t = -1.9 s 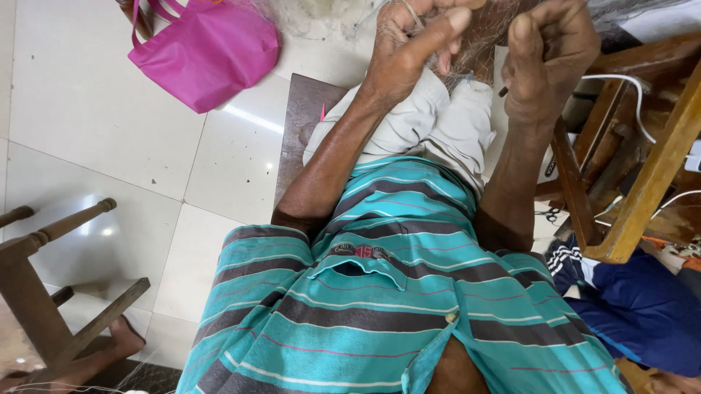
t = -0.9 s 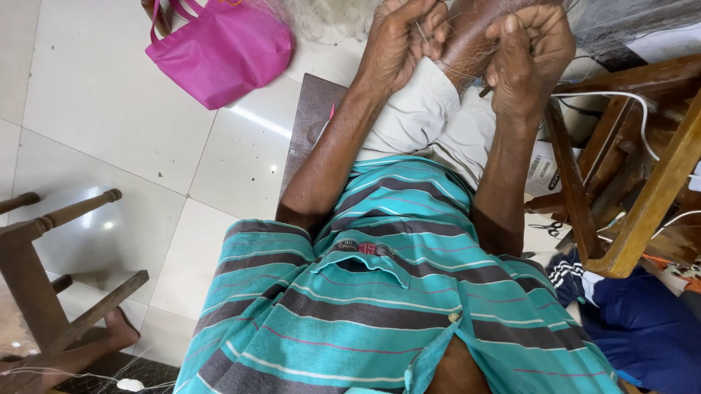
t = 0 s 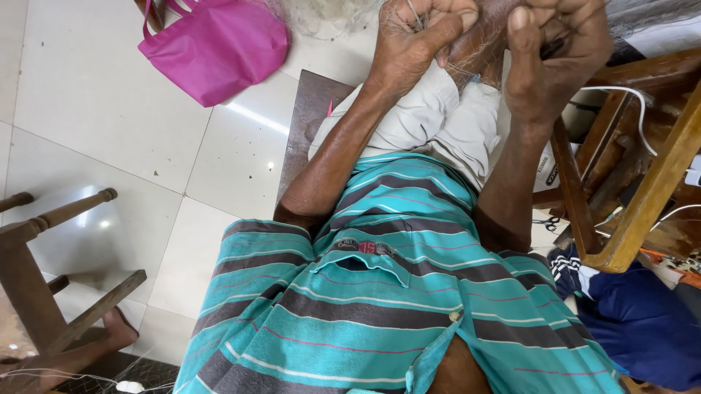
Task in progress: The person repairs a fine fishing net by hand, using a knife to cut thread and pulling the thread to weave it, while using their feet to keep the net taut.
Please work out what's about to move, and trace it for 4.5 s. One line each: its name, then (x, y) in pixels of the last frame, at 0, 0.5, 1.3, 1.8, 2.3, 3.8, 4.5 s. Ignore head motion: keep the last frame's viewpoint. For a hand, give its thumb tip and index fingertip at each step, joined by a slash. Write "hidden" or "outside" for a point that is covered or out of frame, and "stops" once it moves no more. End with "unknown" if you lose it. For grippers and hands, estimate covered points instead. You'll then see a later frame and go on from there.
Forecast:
fine fishing net: (482, 44) (475, 42) (467, 44) (476, 43) (468, 38) (482, 27) (474, 26)
small dark-handled knife: (551, 47) (533, 28) (521, 29) hidden hidden (515, 81) hidden
left hand: (465, 23)/(471, 19) (462, 33)/(474, 17) (458, 16)/(466, 21) (461, 18)/(468, 18) (464, 20)/(471, 25) outside outside
right hand: (522, 14)/(533, 19) (501, 7)/(506, 15) (490, 11)/(490, 17) (522, 17)/(500, 24) (481, 23)/(466, 25) outside/(542, 15) outside

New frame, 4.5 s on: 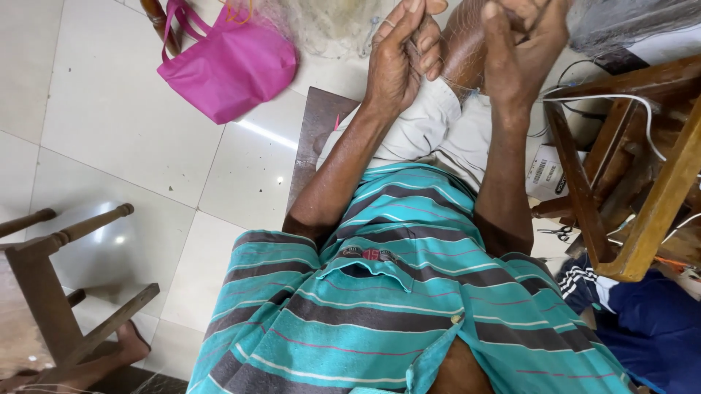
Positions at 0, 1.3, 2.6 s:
left hand: (412, 7)/(438, 7) (393, 4)/outside (427, 4)/(423, 7)
right hand: (491, 5)/outside (552, 19)/(554, 24) (554, 13)/(556, 25)

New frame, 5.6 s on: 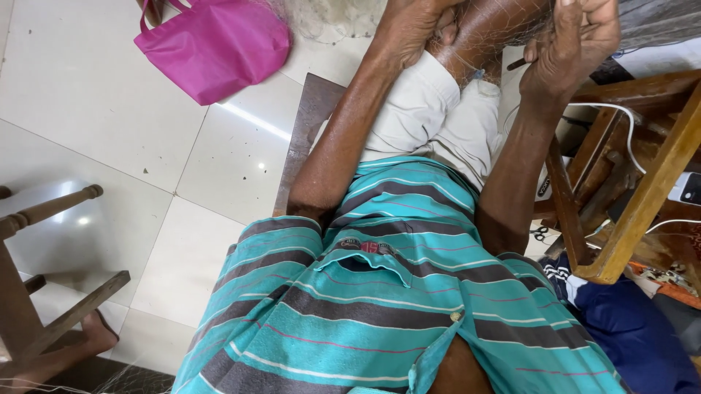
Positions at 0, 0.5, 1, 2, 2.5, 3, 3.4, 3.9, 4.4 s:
fine fishing net: (493, 27) (506, 19) (508, 18) (505, 31) (505, 28) (503, 31) (499, 35) stops
small dark-handled knife: (517, 65) (515, 67) (513, 67) (539, 65) (528, 59) stops
left hand: outside/(465, 2) outside/(474, 2) outside/(479, 5) outside/(491, 3) outside (495, 5)/outside (503, 4)/(498, 14) outside/(475, 24) outside/(476, 14)
right hand: (571, 3)/(567, 15) (570, 2)/(566, 12) (566, 4)/(563, 12) outside outside outside outside outside outside

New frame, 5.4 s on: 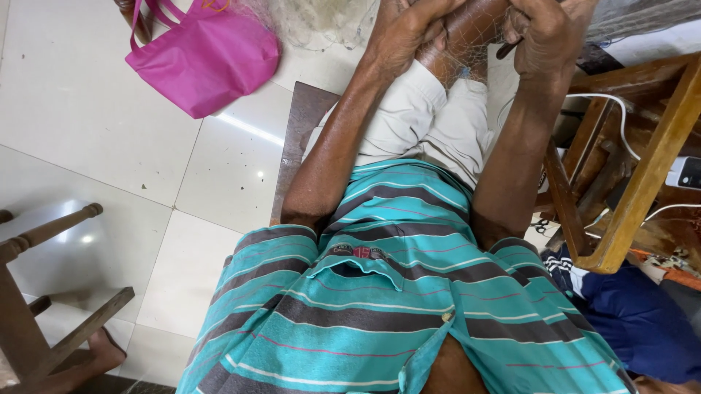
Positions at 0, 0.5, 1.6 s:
left hand: (456, 2)/(457, 18) (463, 1)/(462, 11) (421, 21)/(423, 33)
right hand: outside outside/(523, 1) outside

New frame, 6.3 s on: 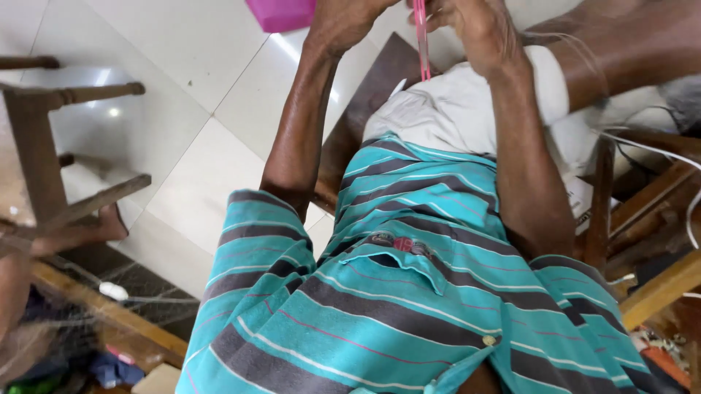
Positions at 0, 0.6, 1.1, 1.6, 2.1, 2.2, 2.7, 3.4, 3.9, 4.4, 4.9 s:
fine fishing net: (570, 49) (599, 31) (611, 55) (598, 83) (595, 68) (603, 69) (615, 64) (578, 51) (576, 34) (613, 36) (652, 39)
pink netting needle: (421, 33) (660, 114) (596, 162) (647, 262) (602, 176) (628, 181) (493, 161) (492, 165) (480, 158) (511, 183) outside
left hand: outside/(387, 1) (516, 8)/(505, 63) outside unknown
right hand: outside (597, 116)/(643, 92) (565, 155)/(575, 163) (593, 252)/(614, 243) (563, 180)/(575, 176) (574, 174)/(594, 171) (472, 144)/(478, 141) (474, 136)/(481, 139) (463, 134)/(467, 137) (482, 145)/(492, 133) (687, 77)/outside

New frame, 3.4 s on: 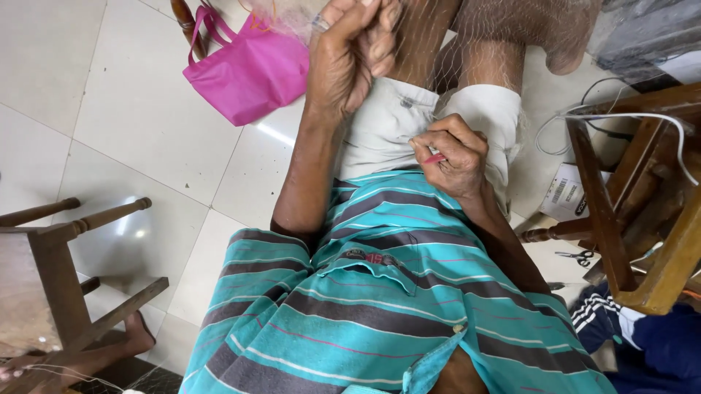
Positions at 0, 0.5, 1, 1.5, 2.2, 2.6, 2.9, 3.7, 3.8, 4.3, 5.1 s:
fine fishing net: (455, 49) (449, 38) (475, 33) (512, 28) (531, 33) (520, 38) (527, 44) (527, 51) stops
pink netting needle: (436, 159) (424, 155) (456, 170) (620, 60) (645, 75) (571, 49) (608, 80) (626, 89) (627, 87) (612, 94) (615, 84)
left hand: (370, 4)/(380, 11) outside/(397, 5) outside (475, 6)/outside (502, 15)/(513, 2) (503, 26)/(517, 8) (508, 27)/(519, 21) (509, 25)/(522, 17) (508, 24)/(521, 19) (501, 9)/(504, 21) (501, 21)/(515, 16)
right hand: (414, 139)/(419, 139) (404, 139)/(407, 140) (423, 144)/(425, 132) (561, 50)/(576, 24) (602, 56)/(605, 70) (553, 35)/(545, 8) (558, 68)/(570, 66) (587, 68)/(597, 70) (587, 66)/(596, 69) (577, 74)/(584, 77) (576, 62)/(584, 67)

